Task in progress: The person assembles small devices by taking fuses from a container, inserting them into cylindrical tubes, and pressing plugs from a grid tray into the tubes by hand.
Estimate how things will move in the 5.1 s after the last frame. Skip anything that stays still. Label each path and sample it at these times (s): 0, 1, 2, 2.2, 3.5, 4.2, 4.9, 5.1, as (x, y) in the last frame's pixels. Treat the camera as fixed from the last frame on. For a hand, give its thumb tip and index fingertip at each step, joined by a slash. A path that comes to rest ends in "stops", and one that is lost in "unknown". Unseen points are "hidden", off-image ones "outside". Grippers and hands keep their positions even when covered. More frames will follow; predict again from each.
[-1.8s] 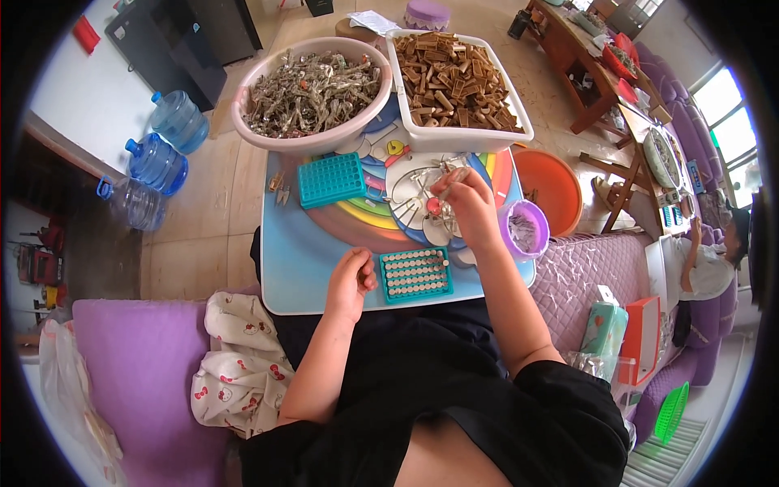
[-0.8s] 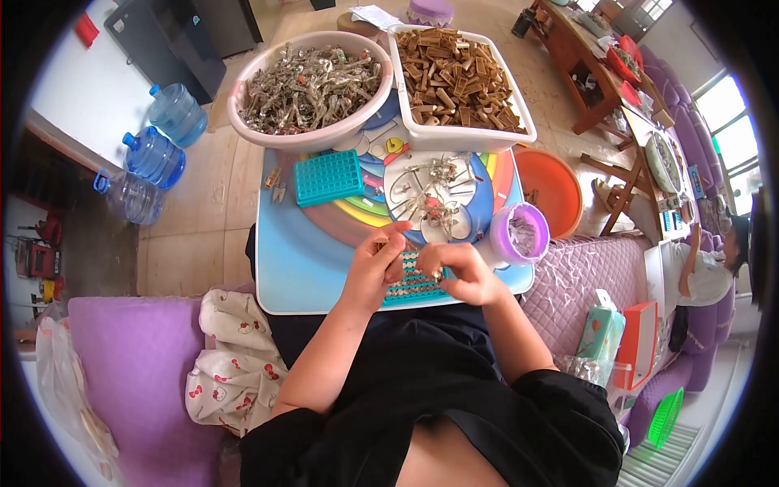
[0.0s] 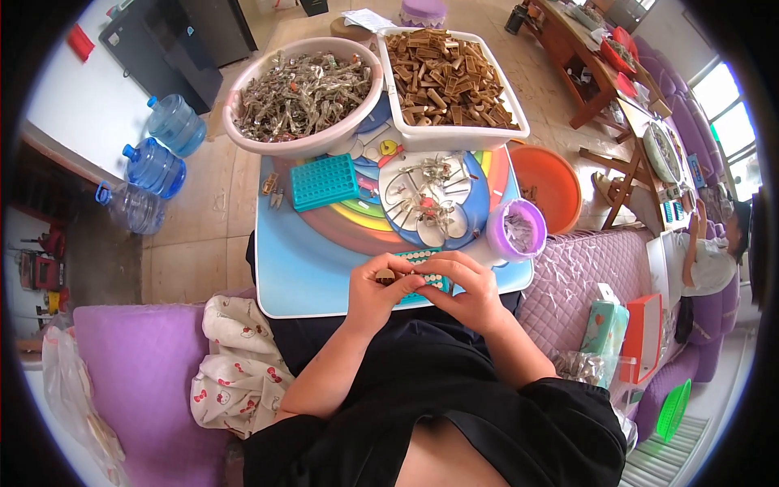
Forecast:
brown half-tube casing: (386, 278) (400, 280) (405, 279) (400, 285) (388, 286) (402, 289) stops
coiled wire light component: (409, 275) (407, 298) (414, 301) (412, 312) (400, 307) (404, 313) (401, 320) (404, 321)
small silver button cell stack: hidden hidden hidden hidden (435, 256) (397, 276) hidden hidden
left hand: (422, 276)/(415, 272) (412, 296)/(411, 259) (396, 275)/(398, 261) (397, 287)/(396, 275) (380, 276)/(391, 268) (398, 281)/(402, 267) stops
right hand: (424, 289)/(426, 267) (417, 291)/(417, 285) (418, 295)/(414, 252) (413, 304)/(404, 262) (439, 257)/(437, 254) (409, 284)/(407, 275) (458, 261)/(457, 252) (453, 265)/(453, 257)

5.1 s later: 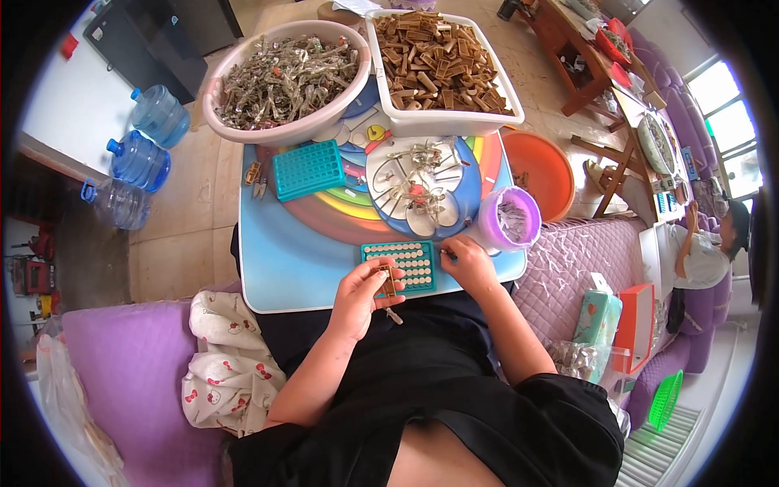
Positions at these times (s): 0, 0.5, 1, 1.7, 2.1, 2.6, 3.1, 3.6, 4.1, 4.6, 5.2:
brown half-tube casing: (387, 282) (397, 282) (388, 275) (384, 269) (380, 262) (379, 257) (393, 269) (391, 266) (396, 272) (396, 271) (405, 275)
coiled wire light component: (393, 314) (400, 314) (399, 307) (386, 296) (384, 291) hidden hidden hidden hidden (432, 299) (396, 303)
brown half-tube cover: hidden hidden hidden hidden (454, 93) (388, 250) (397, 264) (391, 261) (397, 269) (396, 268) (405, 273)
left hand: (381, 272)/(391, 262) (392, 273)/(401, 259) (396, 281)/(392, 257) (373, 268)/(379, 250) (368, 261)/(373, 242) (375, 264)/(372, 241) (404, 277)/(398, 248) (402, 273)/(402, 248) (400, 276)/(393, 253) (398, 280)/(395, 254) (406, 281)/(405, 262)
right hand: (444, 254)/(443, 245) (407, 274)/(406, 262) (399, 277)/(401, 269) (432, 150)/(433, 146) (452, 95)/(464, 93) (396, 268)/(397, 246) (400, 278)/(405, 262) (398, 283)/(400, 264) (389, 285)/(383, 252) (413, 284)/(405, 254) (400, 277)/(393, 255)

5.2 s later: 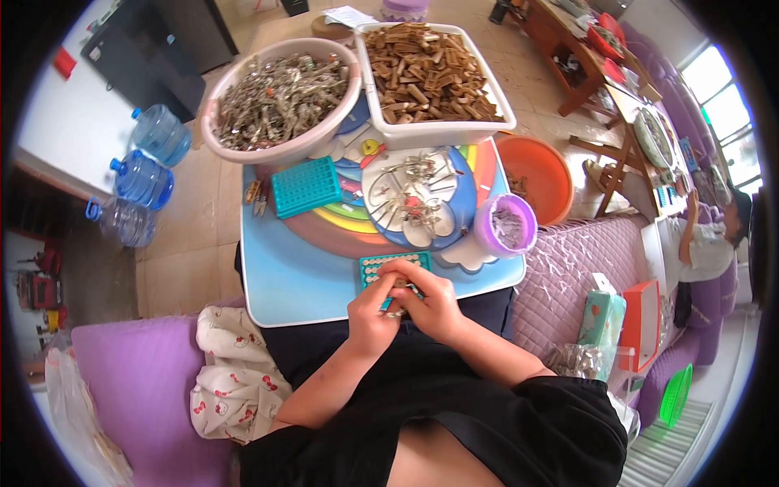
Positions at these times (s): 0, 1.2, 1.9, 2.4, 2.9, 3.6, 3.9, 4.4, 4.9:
brown half-tube casing: (402, 286) (389, 290) (383, 286) (402, 278) (395, 283) (492, 268) hidden hidden hidden
coiled wire light component: (394, 313) (395, 337) (407, 320) (411, 330) (434, 322) (466, 309) hidden hidden hidden
brown half-tube cover: (402, 284) (389, 287) (382, 282) (402, 275) (394, 281) (492, 265) hidden hidden hidden
small clear plastic tab: hidden (507, 216) (415, 275) (412, 278) (402, 283) hidden hidden hidden hidden
left hand: (403, 291)/(401, 273) (402, 292)/(405, 298) (410, 280)/(406, 278) (401, 290)/(416, 267) (398, 292)/(412, 273) (427, 308)/(453, 297) (398, 296)/(421, 296) (454, 266)/(453, 251) (430, 287)/(426, 277)
right hand: (397, 288)/(389, 267) (516, 218)/(510, 216) (426, 276)/(416, 271) (418, 282)/(421, 275) (411, 286)/(412, 278) (504, 264)/(498, 253) (567, 201)/(561, 199) (469, 253)/(466, 250) (441, 277)/(442, 271)

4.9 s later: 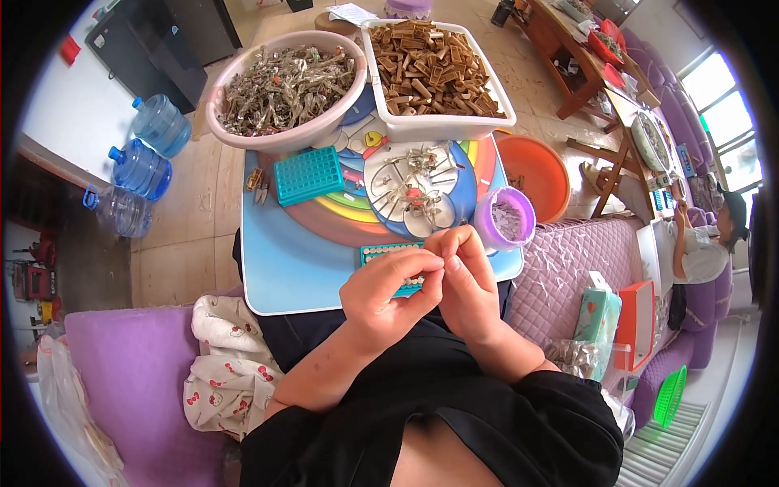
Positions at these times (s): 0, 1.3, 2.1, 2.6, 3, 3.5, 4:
brown half-tube casing: hidden hidden (463, 81) (383, 249) (348, 267) (356, 267) (355, 268)
coiled wire light component: hidden hidden hidden hidden (426, 187) (432, 164) (425, 161)
left hand: (436, 269)/(433, 258) (347, 245)/(343, 246) (344, 253)/(339, 246) (364, 230)/(380, 217) (330, 250)/(344, 245) (342, 245)/(355, 244) (347, 243)/(360, 247)
right hand: (447, 259)/(448, 254) (461, 154)/(459, 144) (471, 87)/(471, 78) (392, 271)/(400, 251) (429, 180)/(437, 179) (441, 144)/(438, 148) (437, 142)/(434, 143)

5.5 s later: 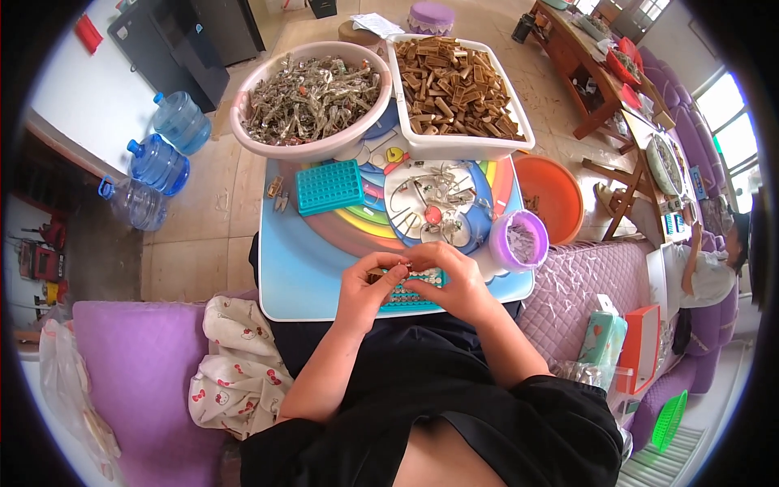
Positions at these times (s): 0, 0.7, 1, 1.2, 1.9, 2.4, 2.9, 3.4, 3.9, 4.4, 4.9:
brown half-tube casing: (377, 275) (396, 276) (398, 280) (401, 286) (392, 275) (386, 278) (351, 267) (364, 274) (392, 282) stops
coiled wire light component: (405, 269) (398, 304) (394, 313) (396, 318) (404, 290) (388, 289) (373, 287) (386, 297) (403, 309) stops
small silver button cell stack: hidden hidden hidden hidden hidden hidden hidden (426, 264) (389, 268) stops
left hand: (401, 266)/(402, 259) (394, 286)/(394, 259) (399, 294)/(396, 268) (400, 300)/(400, 276) (373, 268)/(380, 255) (387, 283)/(376, 268) (337, 260)/(342, 250) (351, 264)/(356, 253) (385, 274)/(390, 259) stops
right hand: (412, 277)/(412, 259) (407, 285)/(408, 280) (409, 292)/(411, 289) (411, 295)/(415, 290) (407, 292)/(403, 252) (402, 291)/(394, 258) (440, 266)/(437, 257) (430, 268)/(430, 263) (403, 276)/(401, 267) (403, 276)/(406, 267) (416, 264)/(413, 253)

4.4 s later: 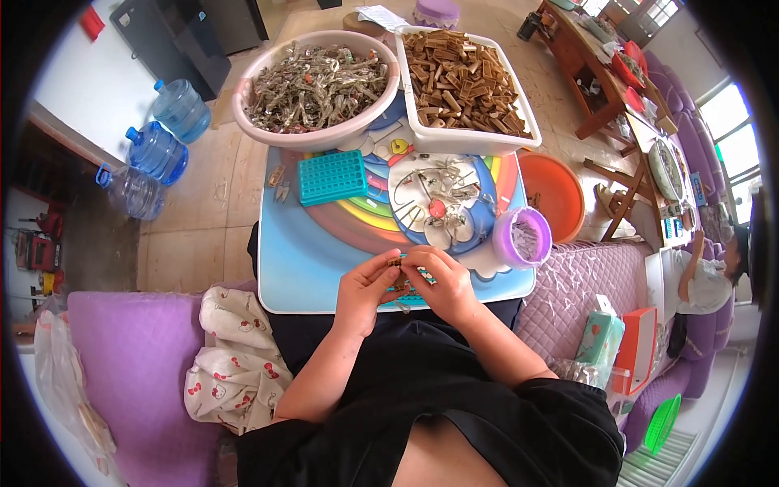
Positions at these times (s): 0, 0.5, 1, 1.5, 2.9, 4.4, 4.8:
brown half-tube casing: (399, 276) (398, 276) (389, 274) (400, 271) (387, 267) (407, 263) (408, 269)
brown half-tube cover: hidden hidden hidden hidden (453, 101) (408, 257) (408, 264)
left hand: (392, 268)/(397, 253) (389, 266)/(396, 252) (379, 261)/(388, 250) (398, 269)/(399, 250) (375, 264)/(380, 248) (407, 271)/(407, 247) (414, 278)/(414, 255)
right hand: (408, 270)/(411, 261) (421, 258)/(418, 247) (427, 260)/(425, 253) (410, 267)/(410, 257) (462, 119)/(463, 113) (413, 278)/(421, 262) (408, 287)/(410, 269)

